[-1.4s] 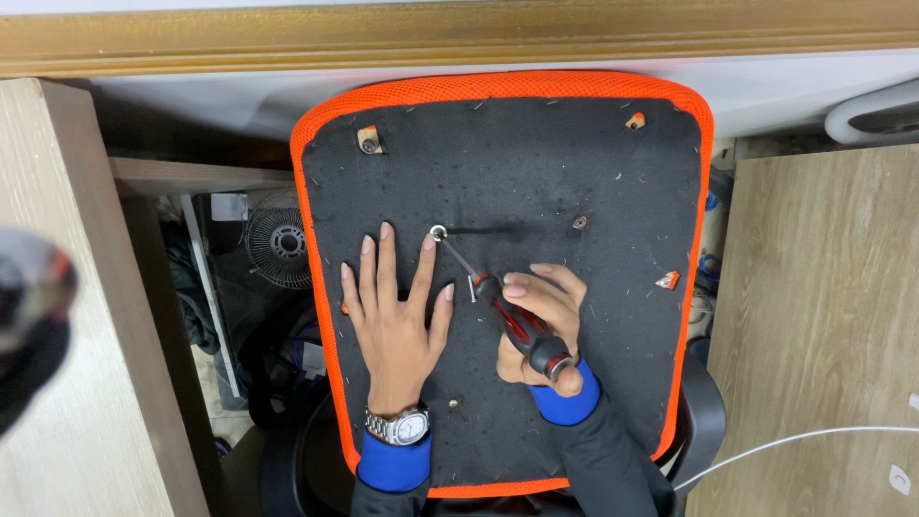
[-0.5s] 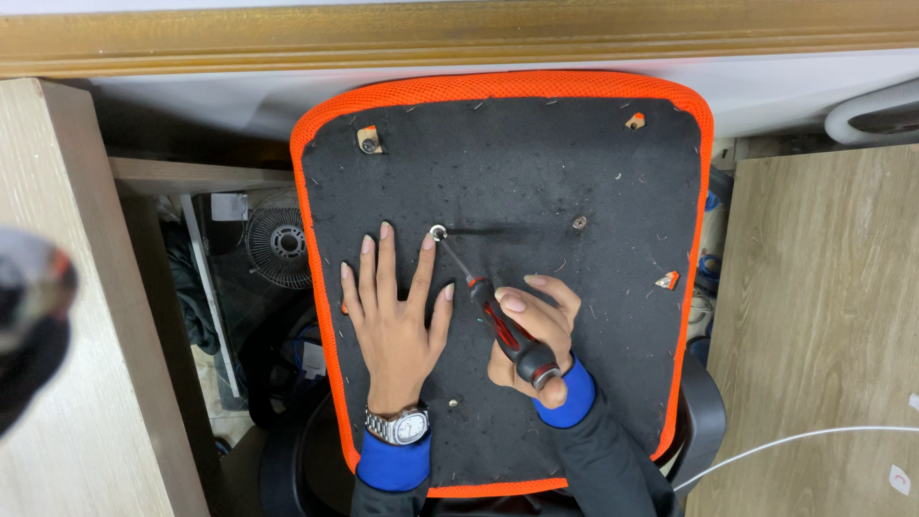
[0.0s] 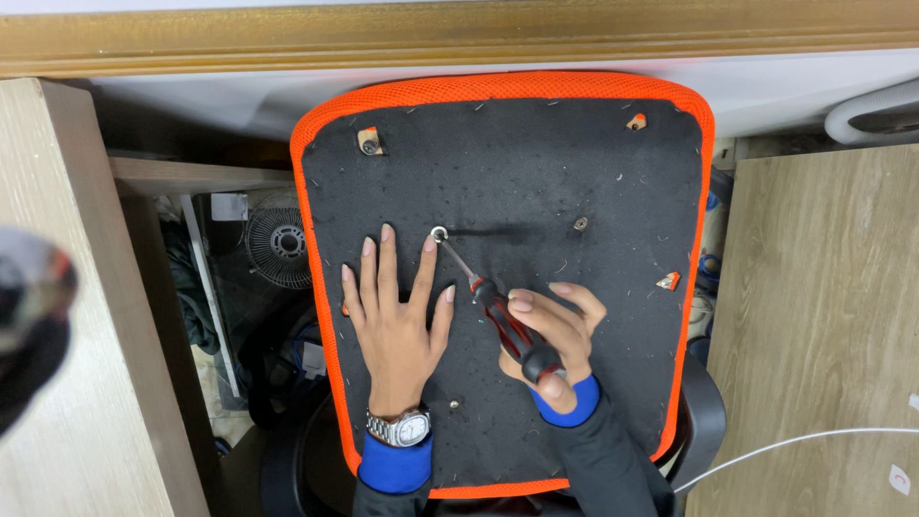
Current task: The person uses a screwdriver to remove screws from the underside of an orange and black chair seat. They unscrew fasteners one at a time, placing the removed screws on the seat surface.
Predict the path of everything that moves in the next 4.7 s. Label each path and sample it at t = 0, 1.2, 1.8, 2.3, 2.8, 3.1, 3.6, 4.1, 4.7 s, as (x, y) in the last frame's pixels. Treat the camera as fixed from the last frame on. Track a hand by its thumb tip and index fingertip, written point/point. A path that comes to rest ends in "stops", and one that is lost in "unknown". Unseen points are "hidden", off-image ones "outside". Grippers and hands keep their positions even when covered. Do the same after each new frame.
red and black screwdriver: (500, 314) (490, 320) (498, 317) (485, 321) (500, 314) (500, 314) (503, 313) (507, 314) (477, 324)
right hand: (519, 319)/(566, 391) (489, 340)/(512, 336) (497, 315)/(539, 347) (473, 348)/(500, 372) (485, 322)/(549, 373) (497, 315)/(546, 368) (483, 328)/(546, 365) (497, 322)/(534, 341) (474, 377)/(478, 314)

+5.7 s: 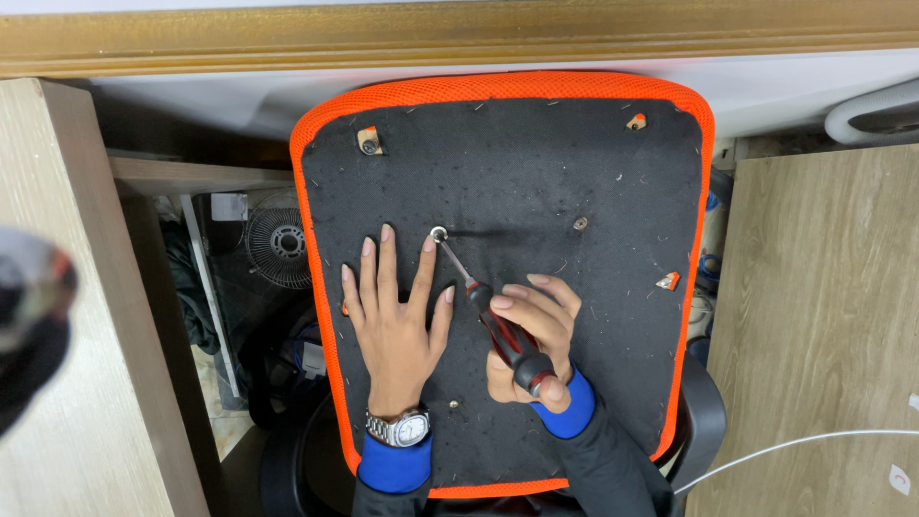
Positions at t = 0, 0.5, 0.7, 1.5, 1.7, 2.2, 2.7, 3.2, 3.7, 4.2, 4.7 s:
right hand: (489, 338)/(546, 383) (504, 339)/(566, 407) (486, 334)/(530, 389) (483, 333)/(524, 383) (496, 337)/(525, 367) (474, 370)/(485, 339) (501, 329)/(552, 377) (499, 327)/(556, 386) (492, 339)/(529, 398) (502, 342)/(531, 364) (489, 332)/(535, 376)

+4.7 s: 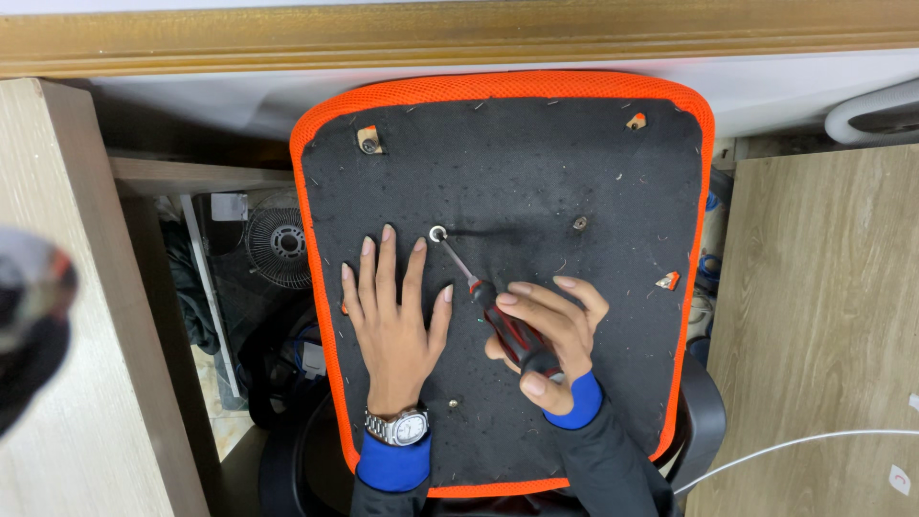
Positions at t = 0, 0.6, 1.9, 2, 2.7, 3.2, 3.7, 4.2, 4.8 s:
right hand: (489, 331)/(533, 375) (503, 330)/(556, 385) (489, 326)/(536, 383) (477, 339)/(525, 382) (504, 326)/(557, 373) (484, 326)/(521, 388) (491, 321)/(548, 381) (504, 321)/(582, 368) (484, 336)/(534, 389)

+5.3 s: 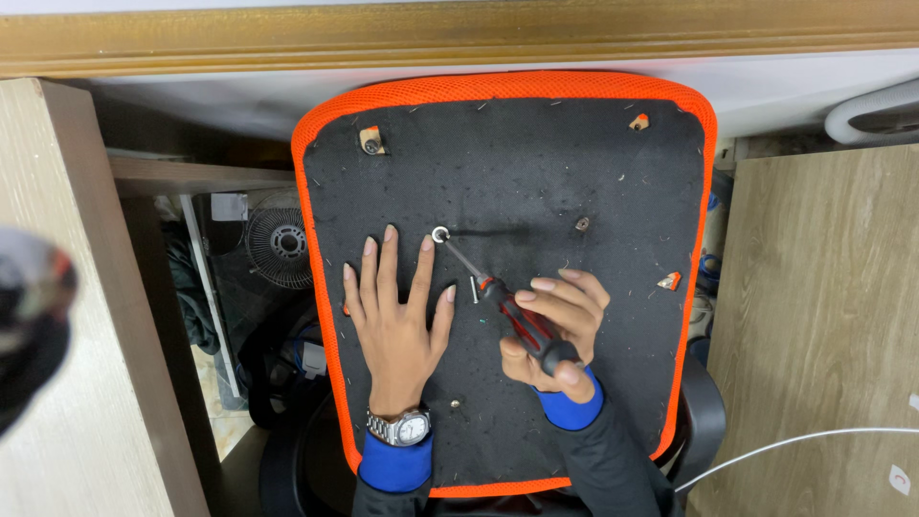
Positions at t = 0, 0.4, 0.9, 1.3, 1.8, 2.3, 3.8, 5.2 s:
red and black screwdriver: (511, 310) (516, 304) (514, 308) (501, 317) (506, 313) (512, 306) (495, 321) (513, 311)
right hand: (504, 329)/(569, 369) (508, 335)/(571, 357) (518, 324)/(588, 356) (500, 342)/(556, 382) (506, 331)/(570, 366) (511, 315)/(564, 353) (498, 329)/(547, 393) (507, 316)/(554, 368)

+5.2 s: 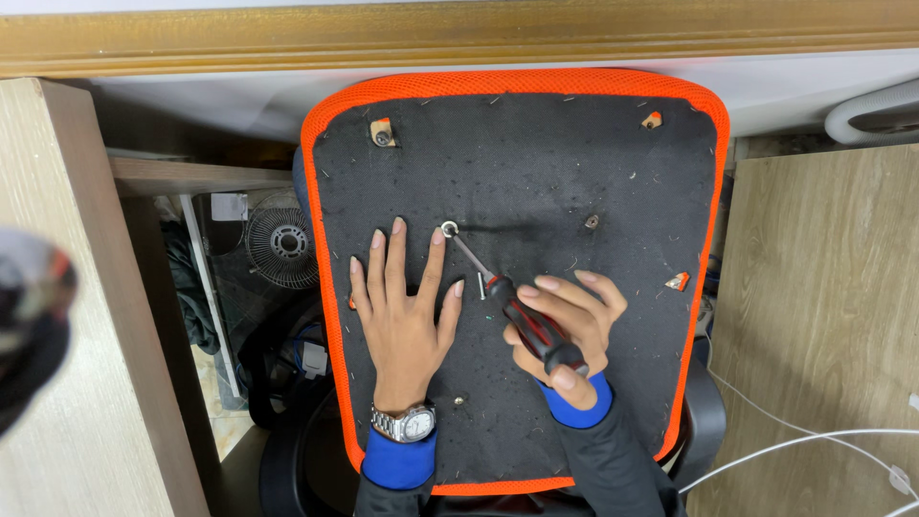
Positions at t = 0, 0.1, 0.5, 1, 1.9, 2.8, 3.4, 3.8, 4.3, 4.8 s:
right hand: (510, 314)/(559, 366) (506, 328)/(562, 373) (500, 325)/(558, 374) (496, 343)/(560, 390) (506, 320)/(573, 369) (503, 331)/(563, 377) (520, 313)/(571, 351) (519, 324)/(591, 370) (513, 314)/(570, 363) (495, 322)/(549, 382)

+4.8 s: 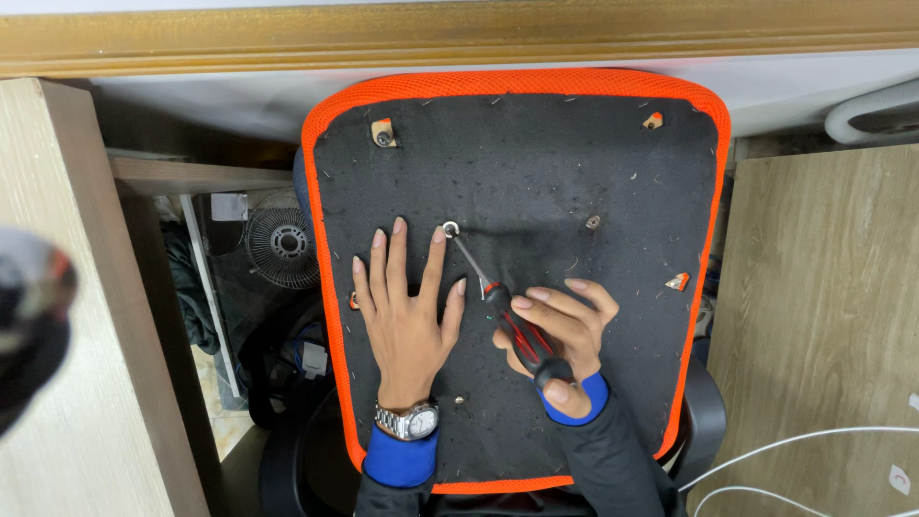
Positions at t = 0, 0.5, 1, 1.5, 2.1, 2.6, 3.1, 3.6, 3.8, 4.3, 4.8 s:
red and black screwdriver: (510, 314) (512, 311) (523, 305) (521, 301) (529, 300) (526, 306) (523, 307) (518, 311) (508, 314) (503, 318) (501, 318)
left hand: (461, 280)/(439, 233) (447, 279)/(426, 304) (438, 278)/(428, 307) (467, 282)/(426, 227) (466, 282)/(433, 230) stops
right hand: (496, 321)/(551, 381) (504, 322)/(555, 377) (532, 322)/(602, 363) (532, 311)/(592, 358) (529, 326)/(613, 350) (533, 323)/(613, 364) (537, 327)/(610, 366) (527, 331)/(569, 348) (497, 341)/(540, 375) (502, 359)/(516, 316) (494, 355)/(528, 349)

